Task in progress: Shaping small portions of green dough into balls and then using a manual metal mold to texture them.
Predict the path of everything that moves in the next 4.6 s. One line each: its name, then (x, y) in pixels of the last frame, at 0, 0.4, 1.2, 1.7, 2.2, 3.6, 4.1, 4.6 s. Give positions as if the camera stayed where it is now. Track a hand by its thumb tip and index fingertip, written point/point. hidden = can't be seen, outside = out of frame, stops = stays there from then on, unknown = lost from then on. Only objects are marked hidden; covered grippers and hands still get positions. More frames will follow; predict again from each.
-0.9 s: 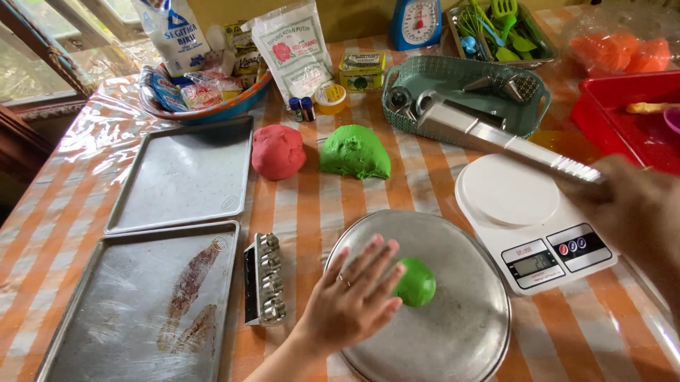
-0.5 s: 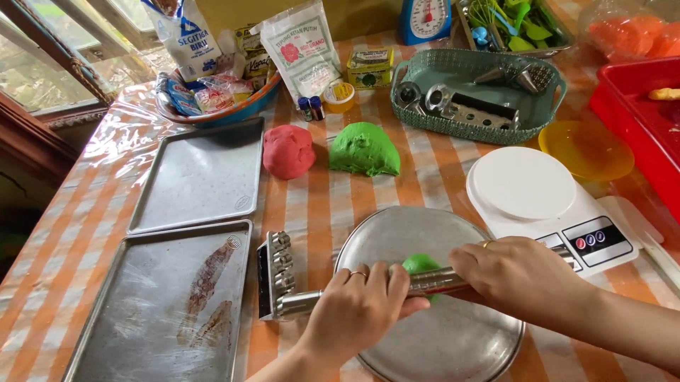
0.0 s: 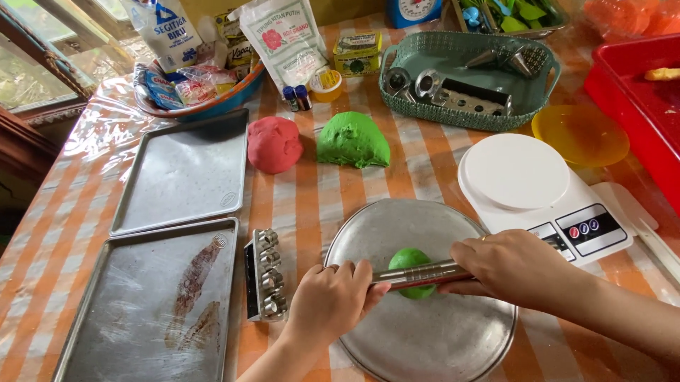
steel rolling pin: (416, 276) (418, 289) (417, 295) (407, 278) (406, 255) (439, 309) (437, 367) (428, 315)
small green dough ball: (411, 274) (412, 277) (410, 268) (402, 257) (399, 251) (411, 300) (416, 323) (412, 307)
round metal tray: (420, 292) (420, 292) (412, 282) (406, 270) (404, 262) (419, 309) (423, 326) (418, 313)
left hand: (387, 284)/(355, 284) (390, 298)/(359, 297) (391, 309)/(360, 303) (370, 267)/(339, 297) (370, 253)/(349, 268) (392, 318)/(349, 274) (408, 377)/(355, 352) (396, 333)/(354, 321)
right hand: (443, 293)/(474, 269) (442, 303)/(468, 277) (443, 288)/(469, 279) (444, 265)/(476, 255) (434, 244)/(441, 229) (427, 275)/(423, 237) (485, 374)/(484, 352) (454, 300)/(487, 324)

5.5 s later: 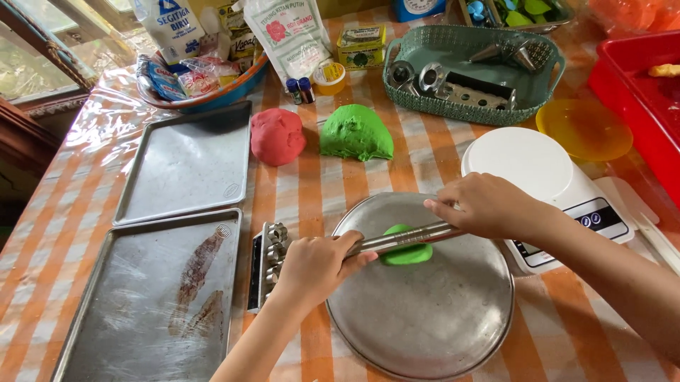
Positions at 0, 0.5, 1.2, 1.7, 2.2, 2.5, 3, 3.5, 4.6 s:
steel rolling pin: (402, 239) (399, 225) (421, 247) (417, 260) (422, 284) (423, 249) (412, 207) (439, 232) (407, 248)
small green dough ball: (406, 245) (401, 239) (409, 260) (412, 270) (413, 290) (407, 258) (393, 234) (389, 218) (398, 254)
round metal tray: (420, 284) (416, 285) (427, 299) (426, 308) (431, 323) (424, 297) (410, 272) (407, 271) (416, 292)
left hand: (369, 254)/(356, 246) (356, 221)/(345, 231) (366, 274)/(356, 247) (375, 276)/(345, 277) (386, 345)/(361, 276) (384, 305)/(364, 246) (354, 215)/(353, 201) (359, 239)/(369, 231) (391, 283)/(356, 248)
right hand: (431, 203)/(454, 222) (429, 189)/(456, 213) (442, 250)/(455, 230) (458, 247)/(492, 256) (474, 294)/(485, 270) (459, 262)/(483, 245) (457, 194)/(472, 186) (403, 231)/(401, 242) (416, 277)/(443, 236)

